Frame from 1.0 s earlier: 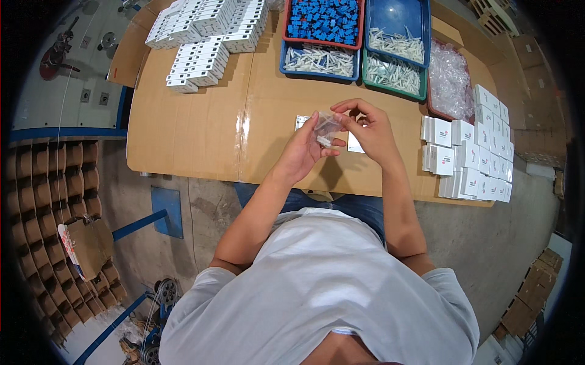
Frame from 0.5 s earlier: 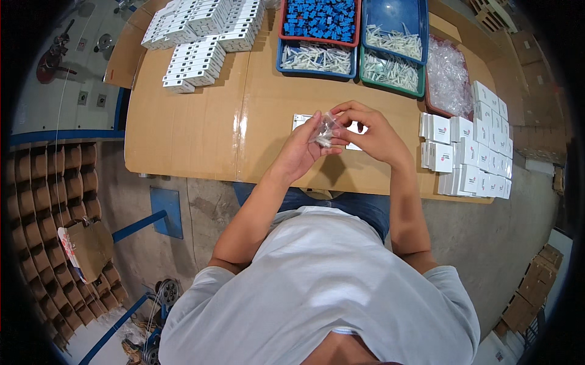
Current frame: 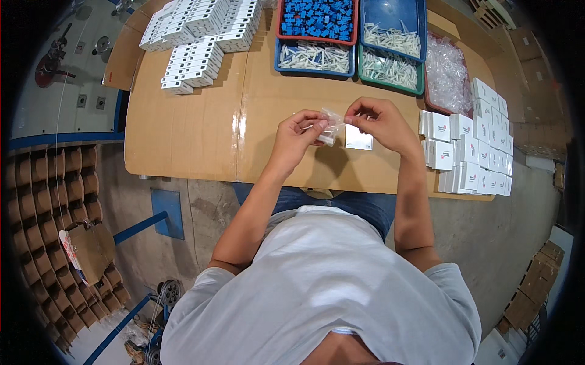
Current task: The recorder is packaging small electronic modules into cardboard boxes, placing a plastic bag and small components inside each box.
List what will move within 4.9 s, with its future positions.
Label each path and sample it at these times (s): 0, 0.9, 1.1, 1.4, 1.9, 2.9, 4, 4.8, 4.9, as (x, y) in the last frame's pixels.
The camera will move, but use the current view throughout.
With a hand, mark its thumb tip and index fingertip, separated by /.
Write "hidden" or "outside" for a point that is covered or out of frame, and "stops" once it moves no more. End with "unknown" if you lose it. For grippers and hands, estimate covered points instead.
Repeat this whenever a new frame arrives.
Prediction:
small clear plastic bag of components: (329, 127) (329, 128) (331, 128) (330, 128) (328, 134) (328, 120) (316, 153) (306, 131) (307, 132)
left hand: (324, 121)/(326, 117) (319, 113)/(324, 111) (321, 115)/(325, 115) (323, 115)/(325, 113) (326, 121)/(330, 119) (320, 129)/(322, 122) (305, 146)/(310, 148) (299, 136)/(300, 130) (298, 136)/(299, 130)
right hand: (348, 123)/(348, 121) (342, 119)/(339, 116) (342, 117)/(340, 116) (340, 118)/(337, 117) (336, 121)/(335, 121) (344, 113)/(338, 113) (327, 153)/(322, 151) (318, 135)/(316, 131) (318, 134)/(316, 131)

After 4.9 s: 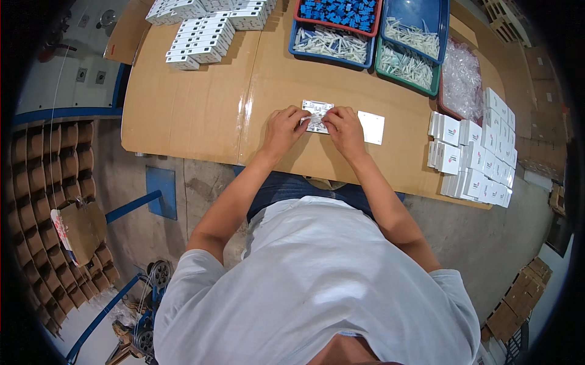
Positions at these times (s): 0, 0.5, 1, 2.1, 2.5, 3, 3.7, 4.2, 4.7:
small clear plastic bag of components: (316, 119) (315, 121) (316, 121) (319, 123) (321, 123) (328, 122) stops
white square electronic module: (317, 116) (318, 118) (319, 116) (321, 119) (321, 119) (326, 120) (329, 118) stops
left hand: (307, 123)/(308, 116) (307, 137)/(309, 123) (310, 133)/(307, 121) (311, 136)/(308, 125) (311, 138)/(310, 128) (316, 139)/(319, 129) (323, 137)/(323, 125) (323, 135)/(319, 104) (325, 138)/(319, 105)
right hand: (327, 123)/(326, 119) (325, 126)/(327, 122) (329, 129)/(327, 125) (333, 129)/(334, 127) (333, 127)/(335, 125) (338, 126)/(339, 123) (341, 117)/(344, 113) (342, 122)/(342, 118) (344, 130)/(342, 128)

